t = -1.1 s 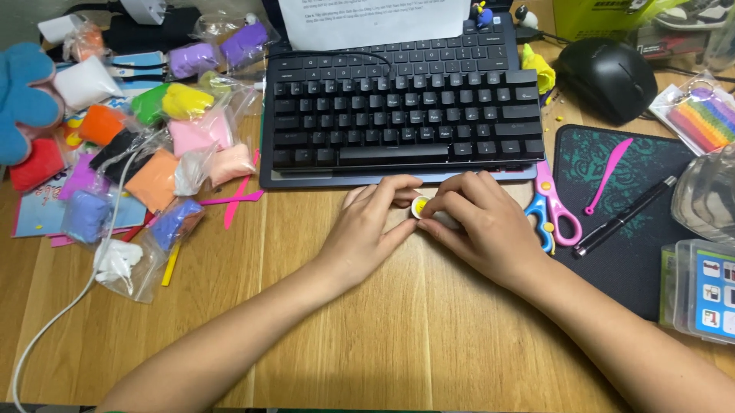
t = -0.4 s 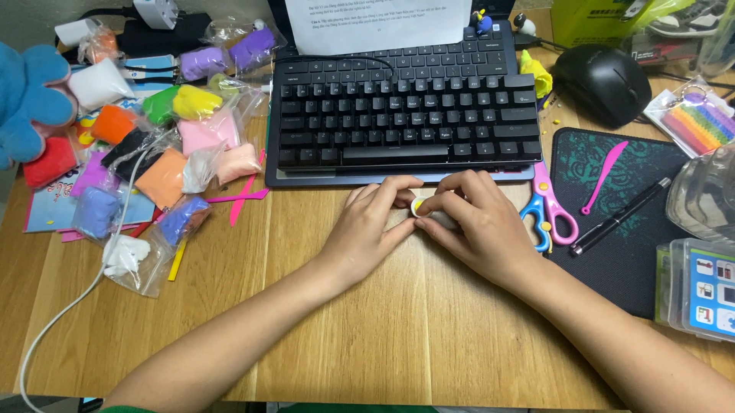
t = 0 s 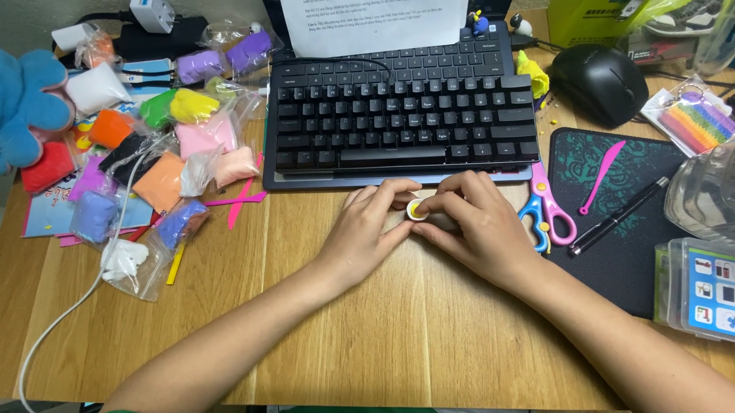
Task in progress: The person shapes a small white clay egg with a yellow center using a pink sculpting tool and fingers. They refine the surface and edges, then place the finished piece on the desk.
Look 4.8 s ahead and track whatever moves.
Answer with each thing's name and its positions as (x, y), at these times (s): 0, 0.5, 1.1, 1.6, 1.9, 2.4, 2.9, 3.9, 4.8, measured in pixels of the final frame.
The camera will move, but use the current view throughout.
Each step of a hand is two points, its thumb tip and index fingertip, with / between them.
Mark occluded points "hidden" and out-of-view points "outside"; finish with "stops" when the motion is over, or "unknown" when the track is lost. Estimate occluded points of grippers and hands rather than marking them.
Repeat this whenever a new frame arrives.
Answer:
left hand: (411, 226)/(417, 185) (413, 224)/(420, 187) (410, 227)/(420, 188) (412, 226)/(421, 188) (410, 228)/(422, 189) (413, 226)/(423, 189) (412, 227)/(424, 189) (412, 228)/(427, 191) (414, 231)/(430, 193)
right hand: (420, 221)/(422, 207) (427, 219)/(428, 213) (422, 218)/(422, 213) (427, 218)/(428, 213) (422, 221)/(424, 214) (427, 221)/(427, 210) (424, 222)/(426, 209) (429, 220)/(431, 212) (432, 217)/(436, 217)

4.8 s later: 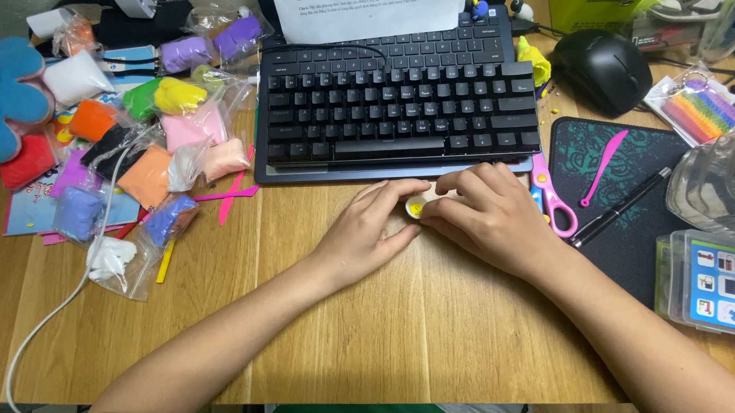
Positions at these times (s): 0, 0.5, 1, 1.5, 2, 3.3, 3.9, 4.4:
bag of green clay: (141, 99) (141, 99) (141, 99) (141, 99) (141, 99) (141, 99) (141, 99) (110, 109)
left hand: (411, 225)/(427, 185) (409, 222)/(424, 182) (406, 227)/(421, 185) (362, 246)/(368, 215) (154, 148)/(97, 106) (101, 158)/(78, 133) (129, 136)/(134, 122) (59, 124)/(65, 106)
right hand: (429, 210)/(434, 209) (427, 209)/(430, 207) (430, 208)/(428, 191) (402, 266)/(396, 251) (372, 267)/(367, 254) (368, 260)/(362, 245) (369, 265)/(364, 251) (368, 266)/(362, 252)

